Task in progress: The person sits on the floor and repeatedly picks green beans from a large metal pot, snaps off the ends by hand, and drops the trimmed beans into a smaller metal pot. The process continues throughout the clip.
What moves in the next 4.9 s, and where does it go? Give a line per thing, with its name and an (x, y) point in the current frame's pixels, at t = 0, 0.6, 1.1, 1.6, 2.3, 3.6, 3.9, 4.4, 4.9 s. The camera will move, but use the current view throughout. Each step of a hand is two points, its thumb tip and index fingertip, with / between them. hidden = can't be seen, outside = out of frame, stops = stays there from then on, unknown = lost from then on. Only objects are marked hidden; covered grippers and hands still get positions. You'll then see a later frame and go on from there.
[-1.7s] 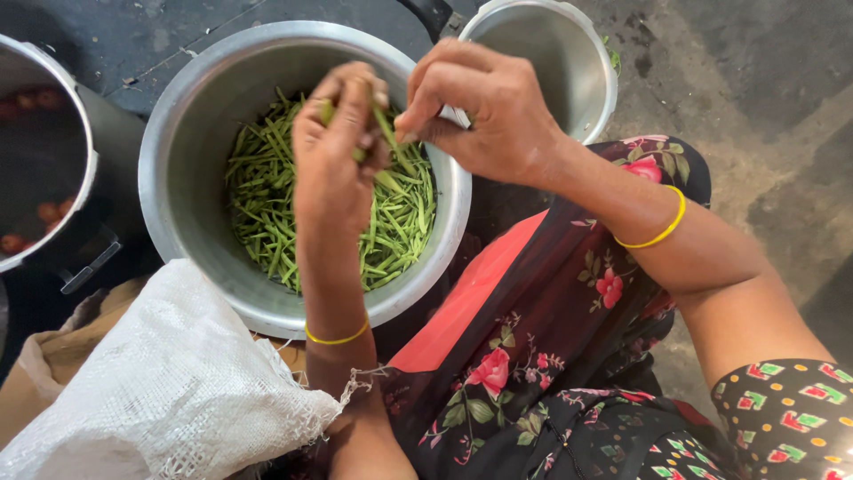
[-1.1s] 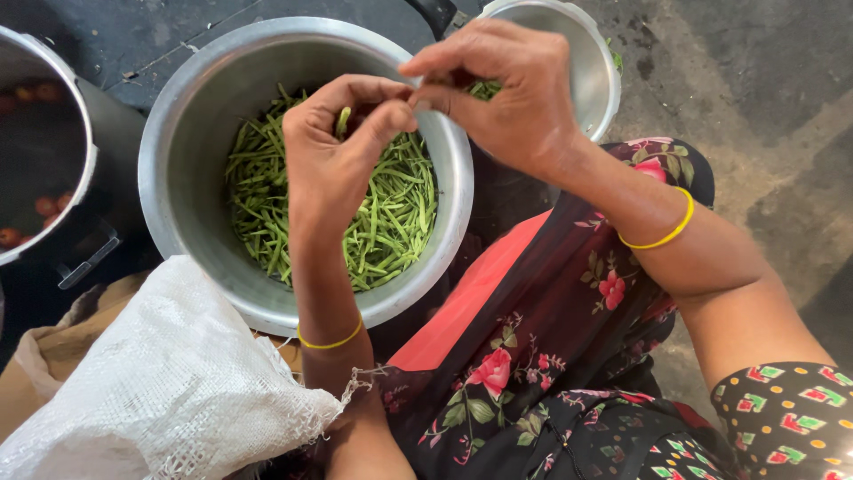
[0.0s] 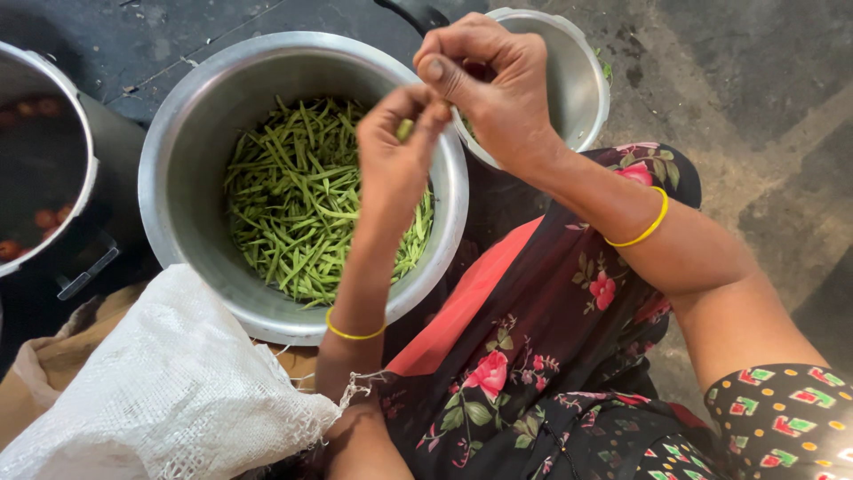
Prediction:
green bean: (404, 129) (354, 121) (348, 125) (348, 130) (375, 133) (402, 99) (398, 103) (408, 132) (281, 111)
handful of green bean pieces: hidden (434, 76) (436, 72) (438, 88) (440, 110) hidden hidden hidden hidden
left hand: (445, 99)/(448, 99) (401, 98)/(409, 90) (401, 101)/(394, 93) (400, 99)/(400, 97) (383, 147)/(345, 58) (393, 107)/(392, 90) (398, 104)/(389, 91) (384, 96)/(405, 82) (231, 83)/(256, 71)
right hand: (421, 59)/(423, 60) (409, 91)/(414, 70) (411, 97)/(423, 77) (426, 89)/(403, 79) (428, 75)/(417, 95) (416, 103)/(427, 88) (413, 101)/(413, 87) (415, 82)/(413, 66) (385, 170)/(384, 156)

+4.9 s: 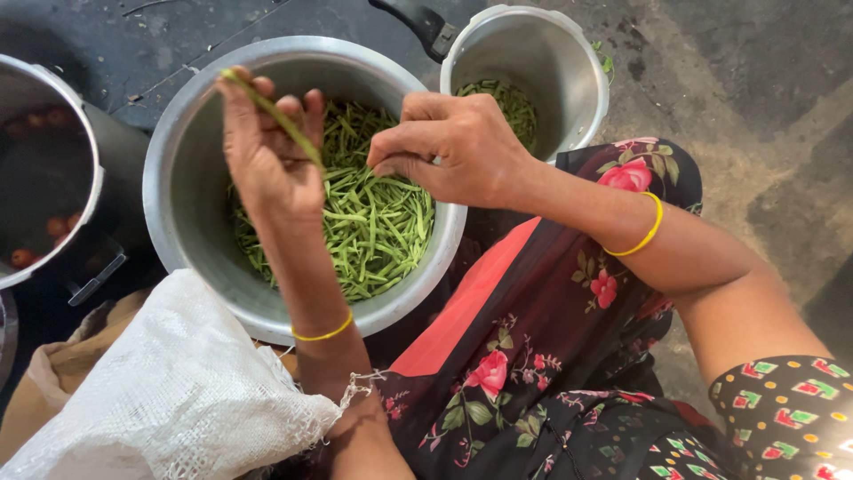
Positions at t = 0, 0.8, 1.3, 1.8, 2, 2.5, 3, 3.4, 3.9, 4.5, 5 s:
green bean: (276, 115) (389, 105) (405, 86) (365, 87) (390, 99) (393, 115) (294, 70) (378, 102) (401, 95) (383, 92) (385, 91)
handful of green bean pieces: hidden hidden hidden (543, 1) (443, 96) hidden hidden hidden hidden (489, 37) (453, 63)
left hand: (225, 88)/(249, 76) (387, 113)/(380, 91) (401, 97)/(403, 76) (357, 97)/(367, 81) (377, 106)/(393, 90) (375, 101)/(394, 82) (290, 83)/(291, 51) (373, 117)/(365, 88) (389, 103)/(389, 84) (376, 98)/(395, 92) (374, 97)/(395, 87)
right hand: (380, 171)/(378, 157) (407, 105)/(401, 88) (412, 75)/(411, 60) outside (441, 45)/(424, 72) (401, 86)/(416, 72) (385, 119)/(380, 99) (401, 99)/(392, 86) (408, 99)/(406, 69) (499, 3)/(500, 31) (398, 96)/(411, 80)

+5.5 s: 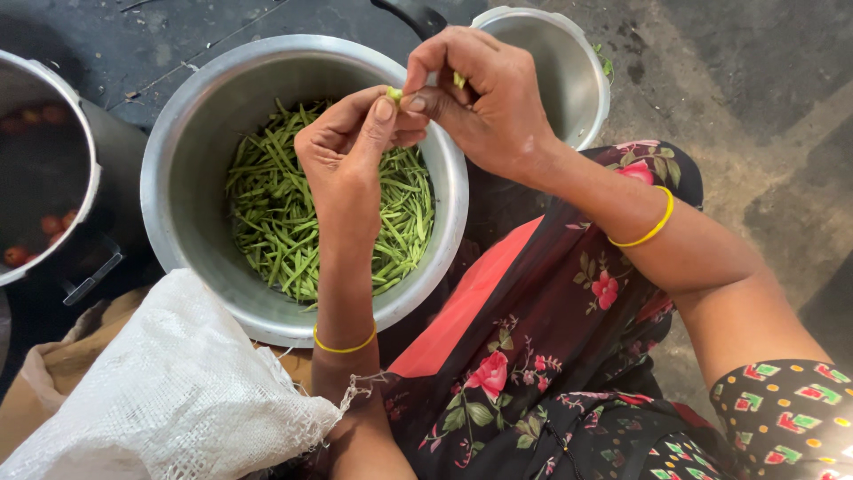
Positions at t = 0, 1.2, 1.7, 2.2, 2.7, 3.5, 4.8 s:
green bean: (395, 95) (390, 138) (380, 154) hidden hidden hidden hidden
handful of green bean pieces: (458, 80) (458, 133) hidden hidden hidden hidden hidden
left hand: (383, 100)/(400, 90) (376, 138)/(381, 127) (362, 168)/(372, 155) (393, 222)/(379, 222) (380, 222)/(377, 217) (375, 176)/(374, 169) (359, 169)/(355, 159)
right hand: (403, 99)/(419, 79) (398, 132)/(410, 120) (489, 71)/(498, 101) (416, 107)/(427, 93) (388, 135)/(382, 142) (384, 163)/(378, 152) (374, 162)/(368, 149)

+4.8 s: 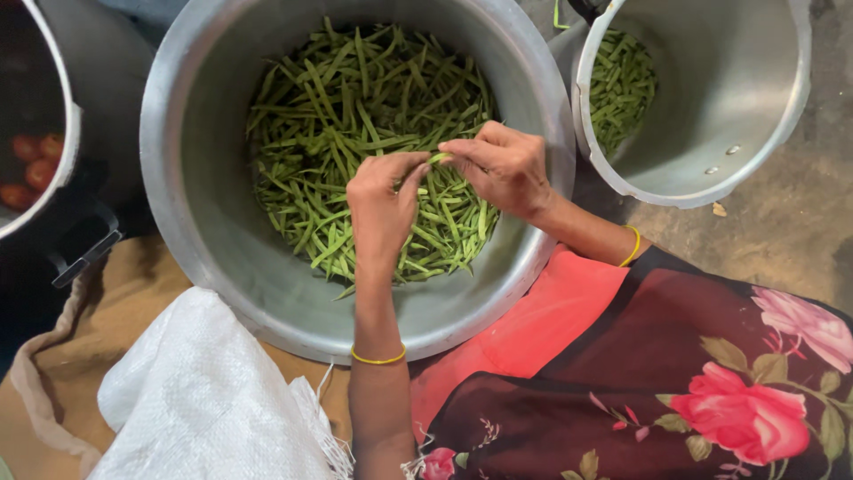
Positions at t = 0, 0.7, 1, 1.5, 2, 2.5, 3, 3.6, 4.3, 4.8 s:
green bean: (437, 159) (437, 137) (443, 150) (434, 158) (395, 148) (425, 155) (424, 153) (444, 144) (407, 141) (402, 142)
left hand: (426, 167)/(424, 153) (435, 147)/(438, 132) (439, 156)/(441, 145) (426, 152)/(434, 143) (384, 144)/(392, 135) (420, 157)/(411, 123) (418, 158)/(418, 148) (440, 151)/(444, 140) (394, 146)/(399, 139) (397, 146)/(404, 138)
right hand: (446, 160)/(444, 146) (446, 127)/(441, 123) (478, 89)/(466, 98) (448, 143)/(446, 131) (431, 182)/(430, 169) (434, 160)/(429, 145) (437, 156)/(435, 146) (455, 142)/(452, 134) (448, 114)/(436, 112) (414, 147)/(417, 135)

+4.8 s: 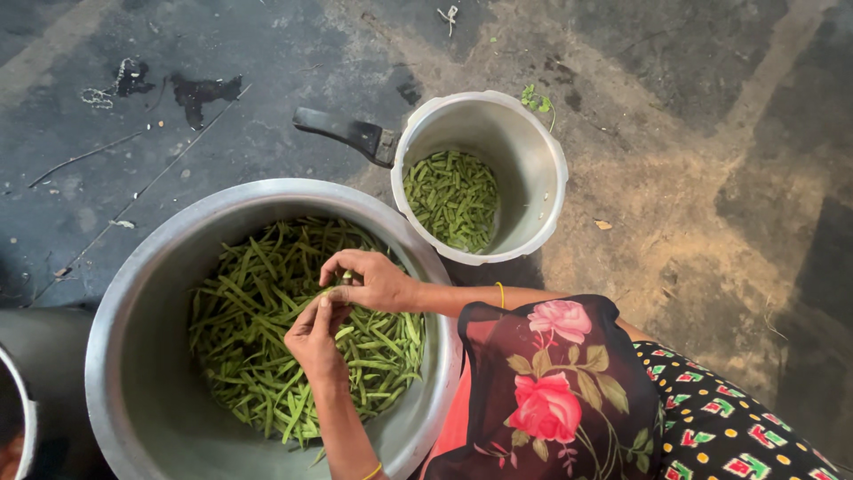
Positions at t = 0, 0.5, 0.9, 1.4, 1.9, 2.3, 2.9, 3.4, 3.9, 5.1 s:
green bean: (324, 295) (297, 302) (320, 294) (322, 301) hidden hidden hidden hidden hidden hidden
left hand: (324, 299)/(329, 289) (291, 309)/(295, 300) (308, 310)/(306, 296) (319, 304)/(317, 298) (326, 295)/(332, 288) (330, 297)/(327, 287) (413, 307)/(399, 262) (342, 317)/(341, 297) (343, 325)/(342, 299) (351, 299)/(353, 293)
right hand: (330, 296)/(330, 286) (335, 319)/(331, 311) (332, 298)/(320, 288) (332, 301)/(333, 295) (337, 295)/(344, 288) (424, 173)/(423, 178) (435, 181)/(432, 197) (377, 304)/(372, 298) (386, 324)/(371, 316) (358, 287)/(353, 278)

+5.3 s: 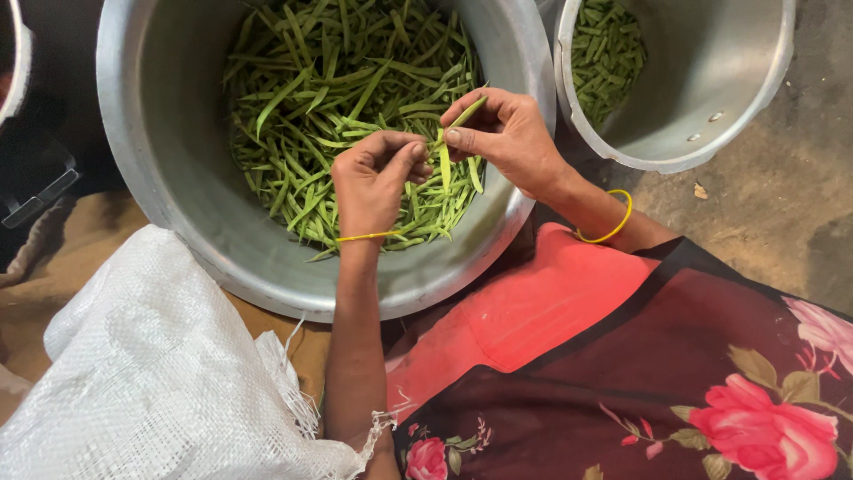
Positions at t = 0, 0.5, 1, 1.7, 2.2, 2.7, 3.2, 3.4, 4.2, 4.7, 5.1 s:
green bean: (465, 113) (433, 134) (433, 138) (428, 127) (357, 121) (415, 113) (420, 114) (422, 115) (412, 112) (418, 117) (424, 120)
left hand: (415, 142)/(421, 140) (435, 150)/(430, 126) (424, 145)/(422, 130) (418, 139)/(419, 129) (341, 102)/(347, 98) (400, 124)/(398, 102) (408, 122)/(405, 105) (416, 121)/(420, 108) (400, 120)/(411, 110) (384, 113)/(393, 106) (417, 128)/(424, 115)
right hand: (450, 133)/(448, 120) (442, 146)/(430, 148) (447, 140)/(451, 126) (440, 121)/(446, 110) (402, 170)/(391, 157) (435, 119)/(428, 102) (433, 119)/(427, 105) (438, 114)/(433, 100) (416, 114)/(418, 98) (412, 155)/(408, 146) (428, 121)/(432, 105)

